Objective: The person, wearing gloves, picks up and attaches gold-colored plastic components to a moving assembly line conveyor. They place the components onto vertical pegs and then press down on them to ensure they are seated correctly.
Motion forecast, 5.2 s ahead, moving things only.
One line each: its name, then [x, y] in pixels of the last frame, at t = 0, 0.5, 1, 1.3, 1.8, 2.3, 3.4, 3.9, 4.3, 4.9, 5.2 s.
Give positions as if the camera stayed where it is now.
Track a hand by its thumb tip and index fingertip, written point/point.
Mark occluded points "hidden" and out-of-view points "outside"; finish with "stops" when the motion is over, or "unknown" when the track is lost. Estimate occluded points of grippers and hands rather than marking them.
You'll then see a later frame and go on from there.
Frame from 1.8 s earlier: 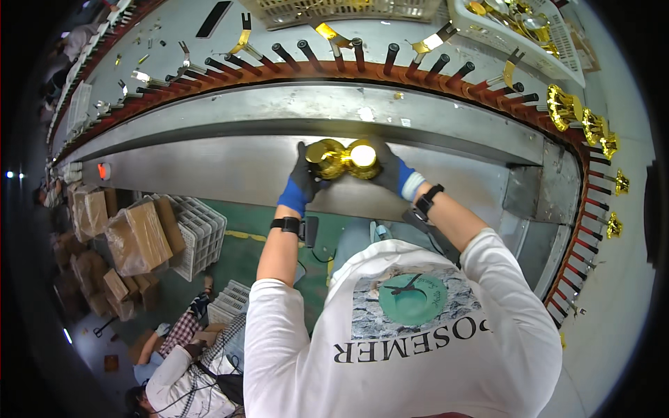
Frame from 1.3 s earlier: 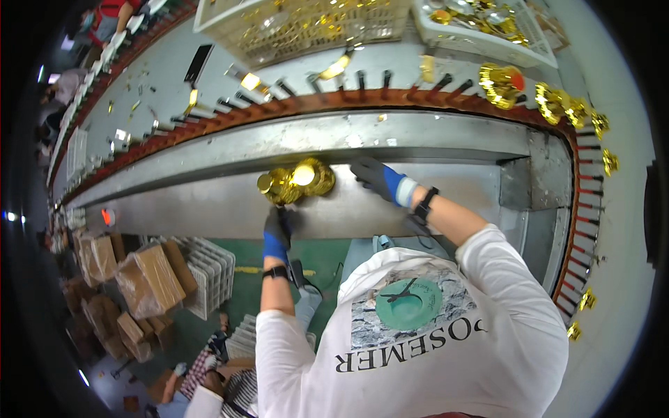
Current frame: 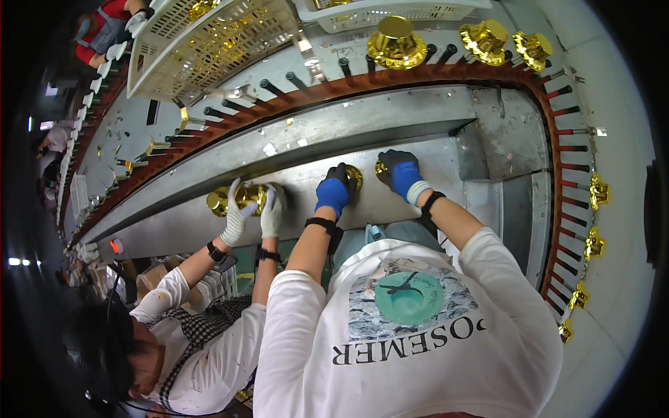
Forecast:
gold plastic cup: [385, 168] [395, 179] hidden hidden hidden hidden hidden hidden hidden hidden hidden
gold plastic cup: [396, 44] [345, 55] [342, 178] [350, 177] [357, 183] [357, 183] [357, 183] [357, 183] [357, 183] hidden hidden
gold plastic cup: [484, 42] [414, 41] [397, 172] [389, 170] [403, 172] [403, 172] [403, 172] [403, 172] [403, 172] hidden hidden
gold plastic cup: [532, 49] [532, 49] [532, 49] [532, 49] [532, 49] [274, 163] [179, 134] [198, 127] [253, 190] [354, 178] [352, 189]
gold plastic cup: hidden [592, 112] [592, 112] [592, 112] [592, 112] [571, 95] [468, 76] [386, 74] [406, 137] [390, 170] [394, 181]
left hand: [354, 179]/[341, 163] [367, 48]/[348, 21] [350, 176]/[339, 157] [356, 180]/[339, 161] [411, 49]/[384, 6] [344, 94]/[319, 73] [215, 106]/[212, 106] [198, 105]/[183, 105] [259, 185]/[240, 166] [366, 182]/[346, 152] [350, 83]/[323, 46]
right hand: [380, 171]/[381, 156] [416, 38]/[419, 14] [400, 173]/[396, 157] [387, 172]/[386, 150] [549, 45]/[565, 35] [558, 48]/[557, 40] [469, 40]/[468, 27] [392, 43]/[392, 22] [415, 136]/[413, 107] [391, 171]/[388, 144] [419, 53]/[426, 22]

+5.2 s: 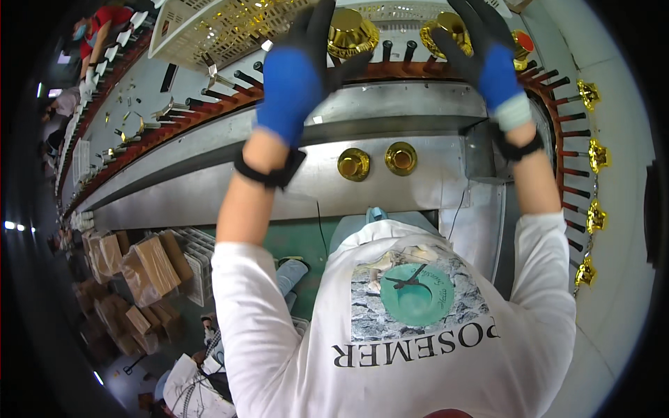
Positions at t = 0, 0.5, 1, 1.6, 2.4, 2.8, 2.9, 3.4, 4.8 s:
gold plastic cup: [350, 34] [345, 150] [357, 161] [357, 161] hidden hidden hidden hidden hidden
gold plastic cup: [444, 37] [400, 135] [403, 154] [403, 154] hidden hidden hidden hidden hidden
gold plastic cup: [520, 47] [520, 47] [520, 47] [378, 96] [366, 161] [366, 161] [366, 161] hidden hidden
gold plastic cup: [587, 94] [587, 94] [587, 94] [496, 67] [413, 155] [413, 155] [413, 155] hidden hidden
gold plastic cup: [598, 155] [598, 155] [598, 155] [598, 155] [598, 155] [472, 47] [436, 70] [356, 161] hidden
gold plastic cup: hidden [608, 180] [608, 180] [608, 180] [608, 180] [525, 60] [528, 73] [395, 158] hidden
gold plastic cup: hidden hidden hidden [597, 86] [597, 86] [597, 86] [597, 86] [597, 86] [352, 165]
gold plastic cup: hidden hidden hidden hidden [626, 140] [626, 140] [626, 140] [626, 140] [395, 161]
left hand: [363, 54]/[340, 16] [349, 150]/[341, 126] [379, 127]/[363, 86] [373, 109]/[364, 78] [434, 103]/[427, 56] [467, 52]/[463, 26] [428, 87]/[422, 54] [356, 166]/[340, 133] [353, 170]/[338, 143]
right hand: [435, 33]/[444, 4] [403, 134]/[400, 107] [450, 98]/[459, 70] [486, 82]/[493, 54] [531, 50]/[550, 35] [517, 46]/[525, 32] [516, 73]/[522, 54] [393, 160]/[389, 134] [393, 164]/[387, 138]

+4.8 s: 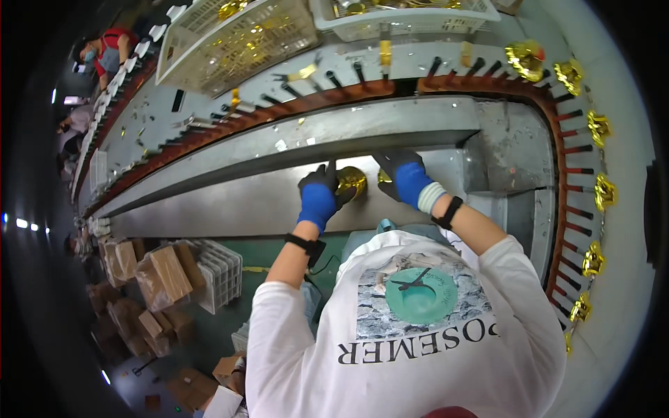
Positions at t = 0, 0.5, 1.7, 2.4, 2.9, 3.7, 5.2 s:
gold plastic cup: [350, 182] [367, 186] hidden hidden hidden hidden hidden
gold plastic cup: [387, 176] [401, 179] hidden hidden hidden hidden hidden
gold plastic cup: [526, 60] [491, 49] [319, 191] hidden hidden hidden hidden
gold plastic cup: [569, 75] [522, 54] [375, 173] hidden hidden hidden hidden
stack of gold plastic cups: hidden hidden [325, 192] [231, 213] [199, 205] [199, 205] hidden
stack of gold plastic cups: hidden hidden [372, 178] [249, 215] [211, 208] hidden hidden
gold plastic cup: hidden hidden [518, 71] [518, 71] [518, 71] [265, 89] hidden
gold plastic cup: hidden hidden [551, 75] [551, 75] [551, 75] [393, 62] hidden
gold plastic cup: hidden hidden hidden hidden hidden [418, 51] [328, 190]
gold plastic cup: hidden hidden hidden hidden hidden [477, 49] [364, 178]
left hand: [352, 187]/[337, 162] [504, 61]/[496, 25] [287, 190]/[296, 190] [219, 210]/[236, 202] [197, 228]/[209, 222] [270, 83]/[259, 58] [333, 187]/[326, 169]
right hand: [388, 179]/[381, 155] [517, 37]/[524, 25] [378, 195]/[385, 155] [253, 230]/[254, 197] [223, 220]/[222, 193] [311, 66]/[317, 34] [372, 178]/[371, 158]

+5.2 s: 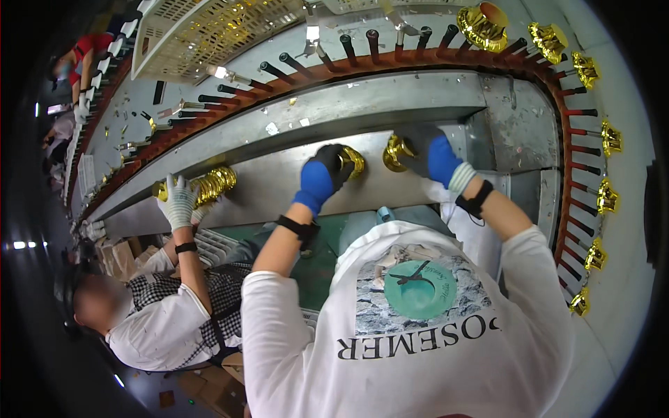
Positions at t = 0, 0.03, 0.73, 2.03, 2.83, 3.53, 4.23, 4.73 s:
gold plastic cup: [350, 162] [353, 166] [369, 158] hidden hidden hidden hidden hidden
gold plastic cup: [397, 150] [400, 155] [416, 154] hidden hidden hidden hidden hidden
gold plastic cup: [482, 28] [482, 28] [436, 31] [370, 157] hidden hidden hidden hidden
gold plastic cup: [547, 42] [547, 42] [494, 31] [418, 152] hidden hidden hidden hidden
gold plastic cup: [584, 69] [584, 69] [584, 69] [460, 29] [380, 157] [377, 166] hidden hidden
gold plastic cup: [609, 137] [609, 137] [609, 137] [506, 32] [416, 156] [416, 156] hidden hidden
gold plastic cup: hidden hidden [608, 130] [608, 130] [608, 130] [445, 99] [394, 166] [394, 166]
gold plastic cup: hidden hidden hidden [590, 83] [590, 83] [519, 69] [423, 155] [423, 155]
gold plastic cup: hidden hidden hidden hidden [587, 76] [587, 76] [587, 76] [484, 36]
gold plastic cup: hidden hidden hidden hidden [603, 134] [603, 134] [603, 134] [532, 46]
left hand: [354, 159]/[346, 140] [355, 162]/[347, 145] [441, 25]/[425, 3] [469, 31]/[457, 12] [386, 146]/[370, 114] [433, 111]/[426, 77] [442, 113]/[441, 78] [500, 43]/[488, 20]
right hand: [398, 150]/[398, 129] [398, 154]/[397, 136] [479, 12]/outside [503, 18]/[510, 6] [436, 134]/[441, 104] [507, 79]/[515, 57] [508, 66]/[522, 43] [531, 37]/[536, 26]

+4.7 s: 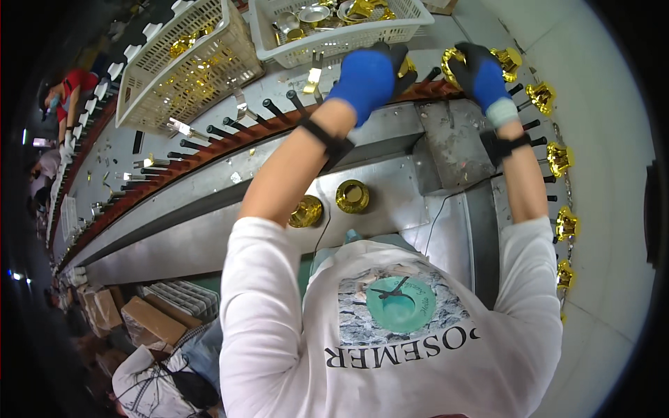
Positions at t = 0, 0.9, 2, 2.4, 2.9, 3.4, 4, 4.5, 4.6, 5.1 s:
gold plastic cup: [402, 69] [318, 210] hidden hidden hidden hidden hidden hidden hidden hidden
gold plastic cup: [456, 66] [358, 190] hidden hidden hidden hidden hidden hidden hidden hidden
gold plastic cup: [506, 63] [506, 63] [305, 203] [341, 195] [341, 195] hidden hidden hidden hidden hidden
gold plastic cup: [539, 97] [539, 97] [349, 190] [365, 191] [365, 191] hidden hidden hidden hidden hidden
gold plastic cup: [559, 158] [559, 158] [559, 158] [559, 158] [420, 73] [283, 213] hidden hidden hidden hidden
gold plastic cup: hidden [558, 145] [558, 145] [558, 145] [475, 66] [325, 205] hidden hidden hidden hidden
stack of gold plastic cups: hidden hidden hidden hidden hidden [287, 222] [275, 223] [240, 231] [216, 241] [186, 239]
stack of gold plastic cups: hidden hidden hidden hidden hidden [326, 213] [331, 209] [267, 225] [236, 232] [205, 233]
left hand: [417, 73]/[404, 52] [353, 159]/[344, 128] [305, 205]/[292, 187] [394, 139]/[394, 100] [428, 88]/[423, 56] [284, 211]/[273, 188] [275, 228]/[255, 209] [238, 240]/[222, 223] [213, 245]/[202, 231] [178, 249]/[167, 244]
right hand: [454, 57]/[459, 43] [427, 104]/[436, 77] [343, 192]/[338, 171] [465, 67]/[484, 45] [468, 68]/[472, 48] [326, 205]/[319, 177] [327, 227]/[330, 199] [260, 243]/[253, 222] [229, 247]/[226, 229] [208, 245]/[207, 215]

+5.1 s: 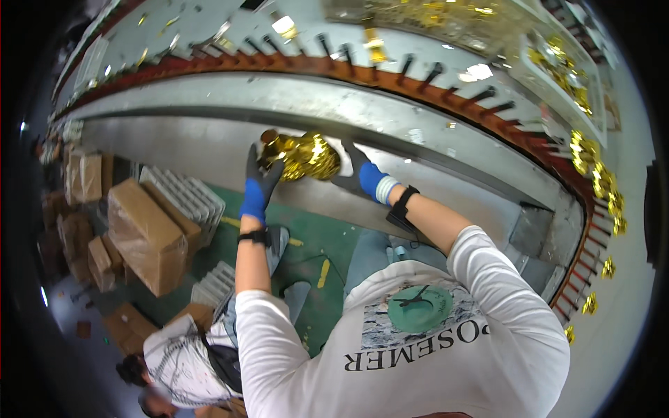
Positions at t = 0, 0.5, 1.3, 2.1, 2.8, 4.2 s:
gold plastic cup: [581, 152] [581, 152] [466, 206] [533, 234] hidden hidden
gold plastic cup: [602, 181] [602, 181] [492, 213] [548, 242] hidden hidden
gold plastic cup: hidden [632, 223] [632, 223] [616, 215] [507, 220] hidden
gold plastic cup: hidden [635, 228] [635, 228] [608, 196] [509, 224] hidden
left hand: [279, 157]/[257, 140] [544, 184]/[561, 144] [465, 204]/[462, 181] [582, 168]/[586, 139] [487, 213]/[490, 183] [596, 206]/[605, 181]
right hand: [330, 175]/[342, 137] [596, 155]/[616, 147] [486, 211]/[493, 198] [595, 179]/[606, 169] [512, 219]/[526, 199] [606, 188]/[613, 181]

